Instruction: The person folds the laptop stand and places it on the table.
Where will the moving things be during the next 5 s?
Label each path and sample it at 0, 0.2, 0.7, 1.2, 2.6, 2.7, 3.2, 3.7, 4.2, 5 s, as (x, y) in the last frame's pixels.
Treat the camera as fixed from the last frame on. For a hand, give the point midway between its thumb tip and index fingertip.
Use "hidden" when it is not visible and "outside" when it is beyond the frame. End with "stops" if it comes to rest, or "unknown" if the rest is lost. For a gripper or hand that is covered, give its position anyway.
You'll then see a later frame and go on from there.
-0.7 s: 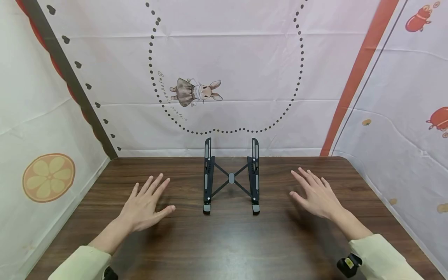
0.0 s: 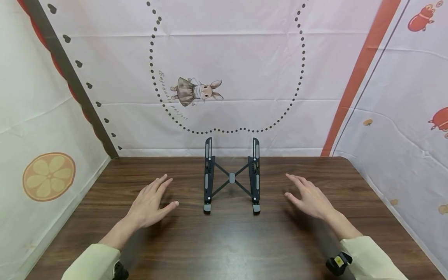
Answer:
left hand: (171, 191) (172, 191) (177, 188) (183, 188) (202, 183) (203, 183) (202, 184) (201, 188) (200, 190) (199, 193)
right hand: (285, 185) (282, 185) (280, 183) (272, 182) (256, 180) (256, 180) (255, 182) (254, 185) (254, 188) (253, 191)

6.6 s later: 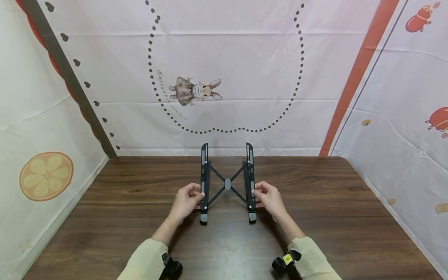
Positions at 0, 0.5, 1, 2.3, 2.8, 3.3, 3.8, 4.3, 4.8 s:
left hand: (199, 193) (202, 193) (203, 194) (207, 193) (209, 194) (211, 194) (215, 194) (219, 194) (223, 194)
right hand: (250, 191) (248, 191) (247, 192) (240, 193) (238, 193) (235, 193) stops

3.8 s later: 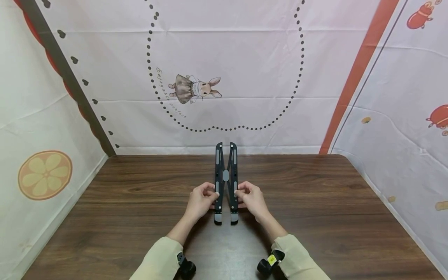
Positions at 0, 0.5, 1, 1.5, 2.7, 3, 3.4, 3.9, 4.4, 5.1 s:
left hand: (215, 193) (219, 192) (223, 193) (223, 193) (222, 198) (222, 203) (224, 210) (228, 215) (228, 214) (224, 210)

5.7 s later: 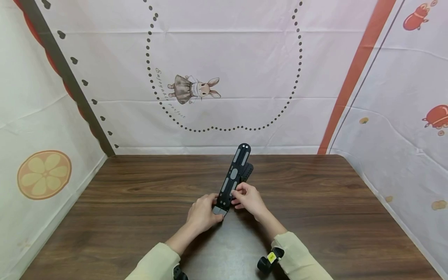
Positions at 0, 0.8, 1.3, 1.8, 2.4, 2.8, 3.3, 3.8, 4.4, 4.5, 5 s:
left hand: (218, 206) (212, 204) (211, 203) (209, 202) (210, 202) (210, 203) (209, 206) (206, 204) (202, 200) (201, 199) (199, 195)
right hand: (230, 193) (234, 189) (247, 175) (255, 163) (257, 161) (256, 162) (256, 162) (255, 163) (252, 164) stops

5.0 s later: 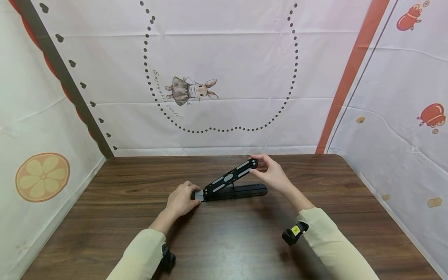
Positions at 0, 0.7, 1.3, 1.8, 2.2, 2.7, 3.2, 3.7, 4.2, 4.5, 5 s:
left hand: (197, 196) (194, 191) (192, 186) (198, 186) (202, 184) (202, 181) stops
right hand: (249, 164) (245, 165) (242, 165) (242, 165) (242, 165) (242, 164) (242, 163) (247, 174) (250, 188) (251, 191) (251, 193)

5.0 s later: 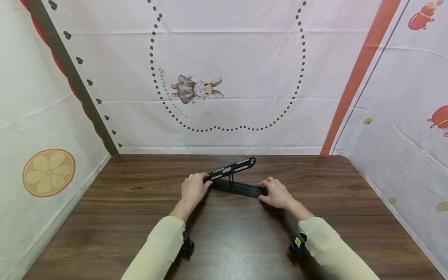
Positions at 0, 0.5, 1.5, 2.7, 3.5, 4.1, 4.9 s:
left hand: (208, 179) (209, 178) (212, 176) (219, 175) (220, 175) (220, 174) (225, 172)
right hand: (255, 193) (257, 198) (255, 211) (246, 219) (237, 224) (234, 225) (234, 223)

